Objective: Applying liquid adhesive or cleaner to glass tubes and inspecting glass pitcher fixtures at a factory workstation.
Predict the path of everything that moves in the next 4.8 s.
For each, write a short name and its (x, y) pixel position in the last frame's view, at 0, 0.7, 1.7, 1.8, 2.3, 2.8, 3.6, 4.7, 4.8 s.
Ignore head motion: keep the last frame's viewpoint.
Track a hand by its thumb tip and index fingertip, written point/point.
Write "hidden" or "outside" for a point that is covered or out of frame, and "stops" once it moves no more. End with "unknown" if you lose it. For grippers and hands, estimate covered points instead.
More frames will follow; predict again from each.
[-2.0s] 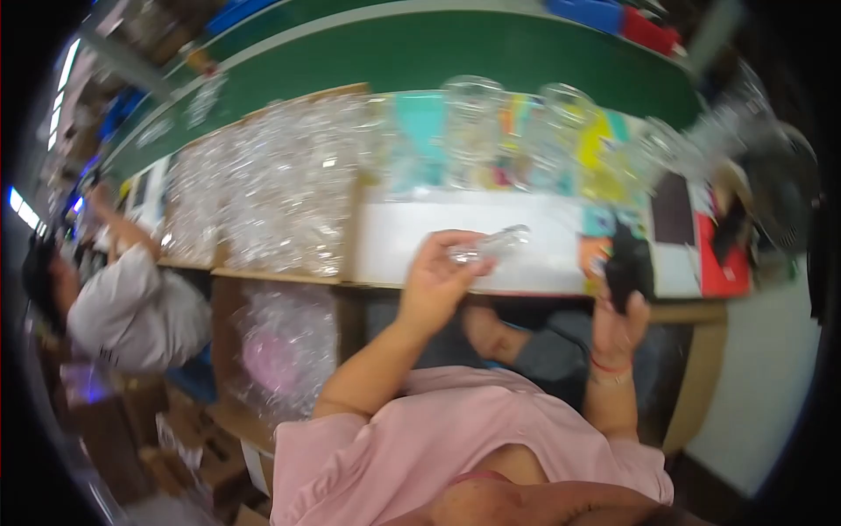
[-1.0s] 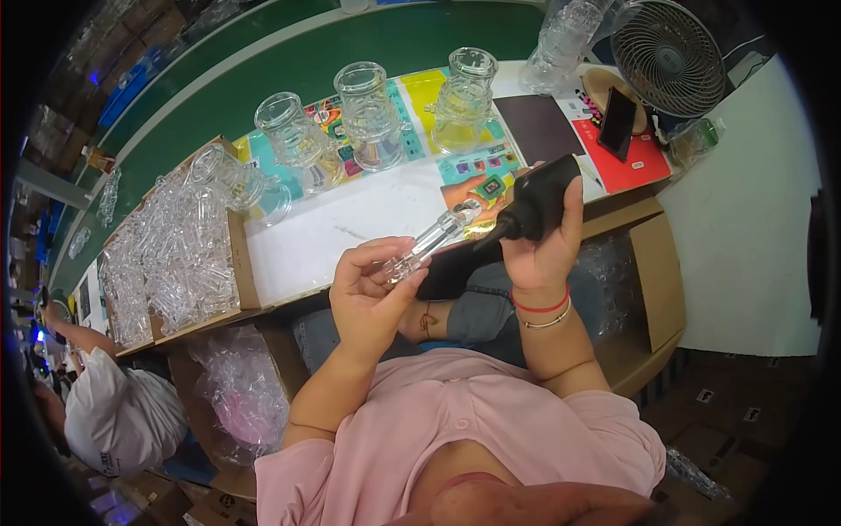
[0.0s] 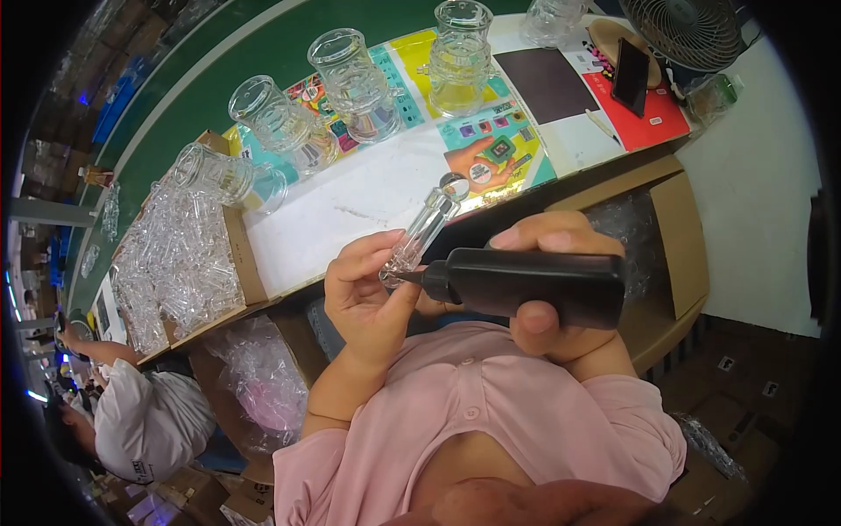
black glue bottle: (523, 285) (524, 247) (511, 296) (508, 300) (507, 327) (504, 328) (533, 220) (523, 166) (521, 167)
small clear glass tube: (419, 235) (422, 237) (414, 246) (419, 251) (411, 261) (426, 264) (416, 250) (338, 182) (338, 182)
left hand: (421, 280)/(383, 257) (426, 285)/(379, 260) (409, 275)/(391, 244) (411, 277)/(394, 244) (417, 281)/(389, 234) (419, 282)/(386, 240) (421, 268)/(388, 236) (328, 236)/(313, 218) (306, 248)/(293, 234)
right hand: (507, 313)/(552, 233) (532, 285)/(530, 195) (481, 336)/(530, 264) (488, 342)/(535, 264) (483, 364)/(534, 316) (480, 347)/(529, 323) (550, 219)/(533, 174) (536, 147)/(510, 147) (534, 146)/(508, 148)

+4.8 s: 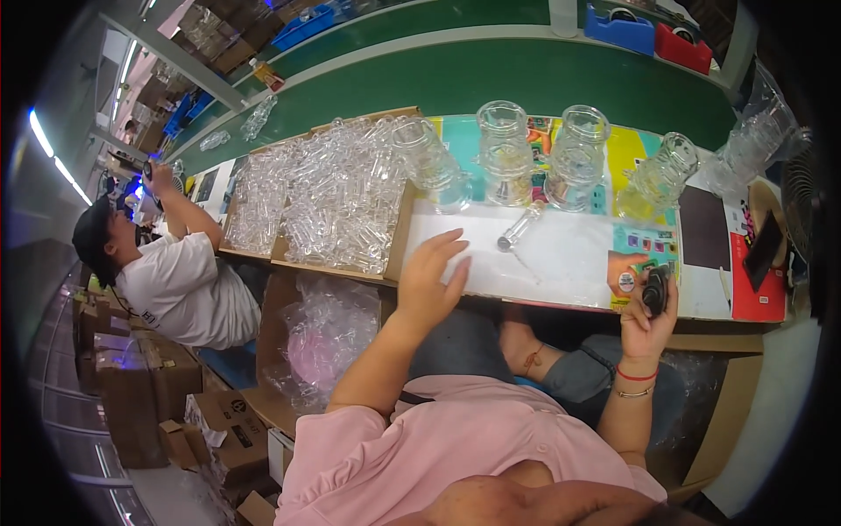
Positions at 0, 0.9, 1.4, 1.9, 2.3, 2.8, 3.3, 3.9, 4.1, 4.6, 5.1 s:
black glue bottle: (654, 291) (645, 288) (651, 299) (661, 304) (666, 300) (674, 312) (674, 379) (673, 384) (679, 370) (672, 378) (648, 405)
small clear glass tube: hidden (440, 258) (529, 299) (565, 305) (590, 266) (587, 300) (610, 321) (619, 322) (618, 321) (606, 323) (595, 319)
left hand: (465, 261)/(461, 243) (409, 261)/(400, 235) (528, 260)/(531, 254) (542, 250)/(554, 248) (590, 277)/(603, 244) (568, 316)/(570, 287) (581, 345)/(597, 311) (589, 347)/(602, 314) (588, 348)/(602, 315) (577, 348)/(593, 320) (574, 342)/(591, 315)
right hand: (671, 279)/(653, 270) (667, 274)/(642, 270) (674, 287)/(658, 273) (687, 293)/(672, 279) (690, 291)/(676, 277) (702, 305)/(685, 286) (682, 396)/(701, 351) (665, 400)/(706, 359) (687, 387)/(688, 348) (674, 394)/(695, 350) (635, 422)/(682, 391)

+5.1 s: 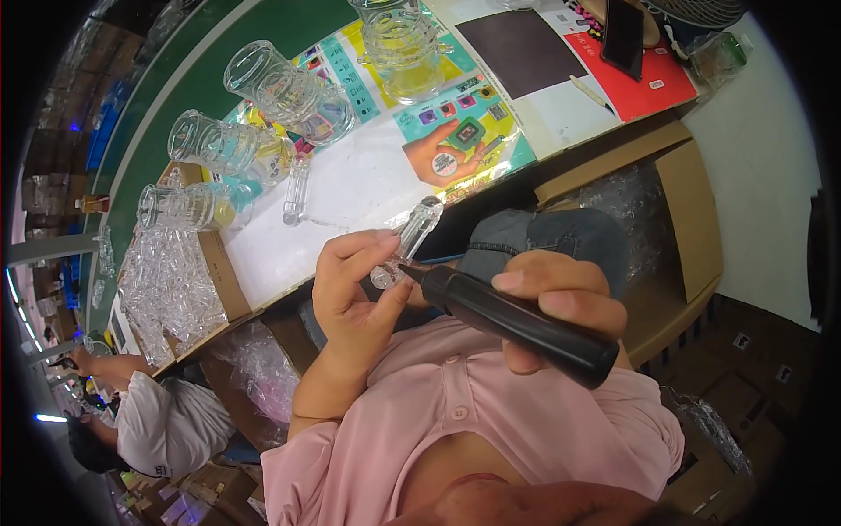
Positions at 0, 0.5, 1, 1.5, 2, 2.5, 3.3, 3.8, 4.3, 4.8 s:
black glue bottle: (518, 323) (530, 333) (517, 339) (524, 321) (533, 149) (560, 80) (602, 109) stops
small clear glass tube: (409, 239) (393, 272) (414, 273) (406, 267) (404, 254) (412, 238) (399, 247) (405, 250) (441, 263) (408, 269)
large clear glass pitcher body: (193, 206) (193, 206) (193, 206) (193, 206) (193, 206) (193, 206) (193, 206) (193, 206) (193, 206) (212, 187)
left hand: (406, 276)/(391, 243) (409, 296)/(386, 242) (408, 291)/(384, 249) (409, 287)/(376, 251) (406, 273)/(374, 238) (411, 249)/(394, 222) (390, 245)/(368, 224) (391, 245)/(369, 226) (329, 255)/(329, 245) (246, 204)/(213, 204)
right hand: (497, 366)/(550, 293) (526, 388)/(571, 319) (504, 392)/(558, 330) (501, 367)/(565, 310) (586, 136)/(542, 127) (578, 85)/(548, 76) (643, 137)/(671, 125) (430, 252)/(414, 203) (447, 259)/(427, 232) (410, 250)/(396, 202)

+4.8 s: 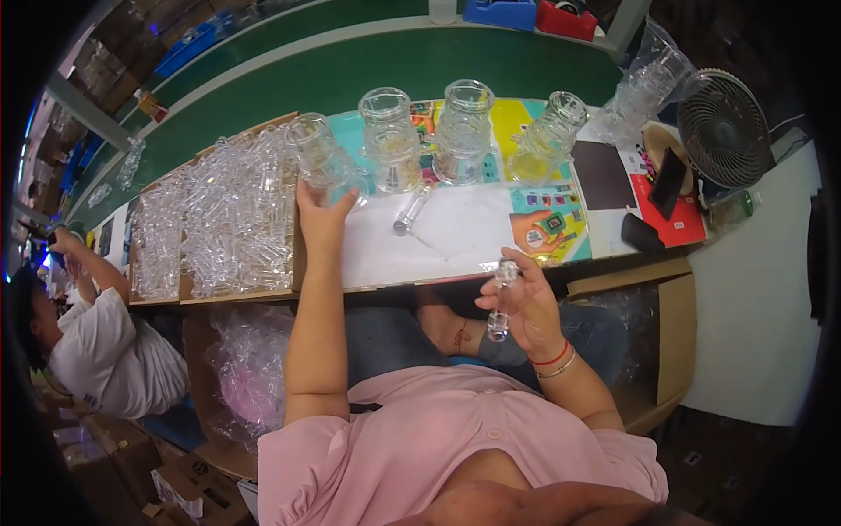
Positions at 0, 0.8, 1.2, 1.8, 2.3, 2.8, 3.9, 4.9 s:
small clear glass tube: (502, 301) (470, 312) (476, 314) (482, 331) (487, 343) (499, 347) hidden hidden
large clear glass pitcher body: (326, 160) (394, 280) (410, 283) (480, 339) (460, 299) (464, 301) (481, 423) (486, 303)
left hand: (348, 194)/(310, 175) (409, 352)/(337, 279) (427, 357)/(379, 276) (460, 399)/(459, 316) (461, 358)/(463, 297) (447, 370)/(439, 283) (458, 464)/(506, 363) (463, 324)/(480, 291)
right hand: (519, 285)/(504, 250) (467, 327)/(480, 276) (470, 330)/(486, 283) (551, 311)/(488, 284) (490, 278)/(456, 284) (489, 255)/(442, 266) (484, 424)/(464, 392) (504, 274)/(454, 285)

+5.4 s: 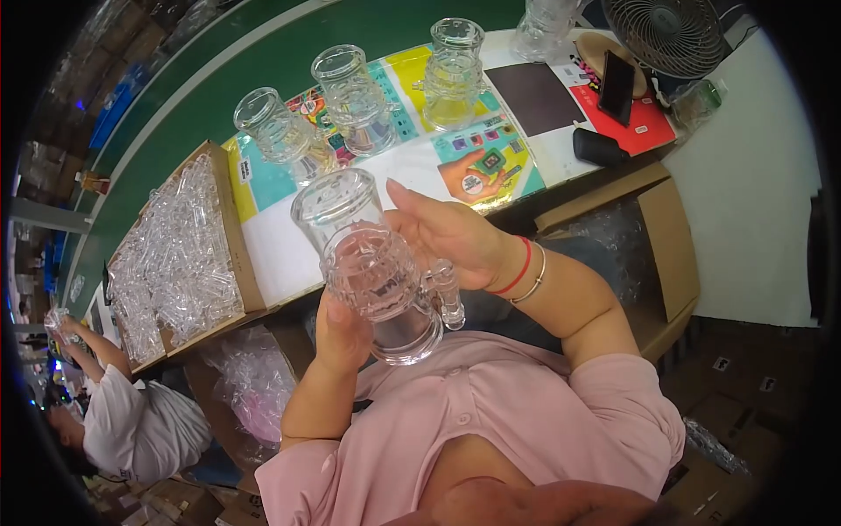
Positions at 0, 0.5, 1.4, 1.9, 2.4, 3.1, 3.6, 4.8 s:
small clear glass tube: (333, 195) (333, 195) (339, 200) (404, 221) (451, 271) (458, 289) hidden (458, 318)
small clear glass tube: (447, 295) (348, 269) (316, 311) (328, 323) (345, 340) (348, 323) hidden (392, 342)
large clear glass pitcher body: (369, 267) (300, 299) (304, 306) (301, 301) (360, 279) (380, 276) (432, 353) (416, 278)
left hand: (328, 304)/(363, 236) (287, 339)/(285, 286) (273, 330)/(286, 280) (273, 334)/(277, 273) (345, 323)/(330, 252) (393, 321)/(361, 255) (434, 395)/(424, 320) (370, 268)/(414, 259)
right hand: (394, 184)/(342, 241) (378, 337)/(362, 272) (355, 194)/(343, 183) (428, 231)/(421, 197) (460, 272)/(447, 236) (463, 304)/(452, 262) (489, 343)/(404, 320) (416, 237)/(390, 256)

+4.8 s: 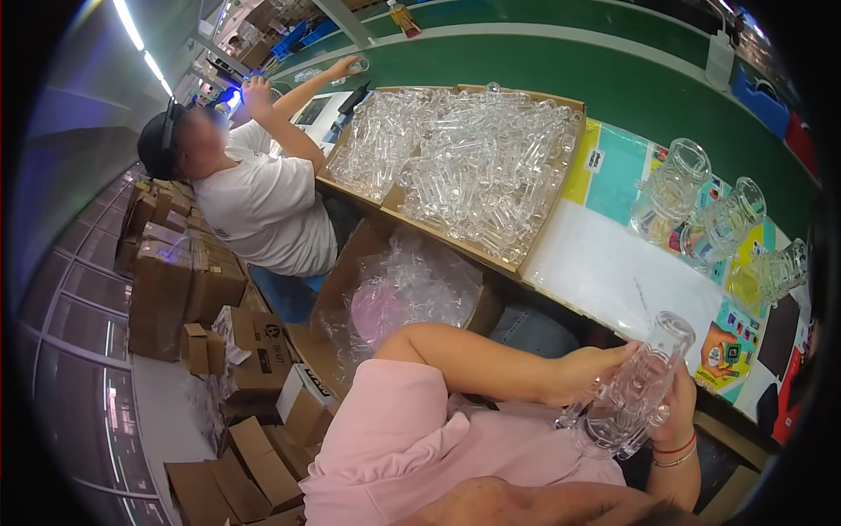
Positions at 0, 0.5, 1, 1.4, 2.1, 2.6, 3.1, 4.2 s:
small clear glass tube: (635, 439) (627, 447) hidden hidden (663, 432) (662, 422) (630, 434) hidden
small clear glass tube: (578, 405) (566, 407) hidden hidden (597, 408) (599, 397) (572, 391) hidden
large clear glass pitcher body: (641, 385) (626, 394) (601, 478) (610, 420) (613, 355) (617, 359) (619, 391) (604, 76)
left hand: (630, 347)/(651, 371) (628, 335)/(655, 377) (568, 481)/(639, 446) (572, 499)/(619, 486) (642, 318)/(669, 343) (640, 319)/(659, 320) (560, 425)/(593, 362) (561, 81)/(554, 77)
right hand: (669, 360)/(644, 352) (678, 368)/(635, 353) (632, 479)/(589, 450) (596, 500)/(574, 477) (718, 334)/(657, 336) (712, 343)/(654, 331) (686, 376)/(645, 351) (754, 434)/(747, 427)

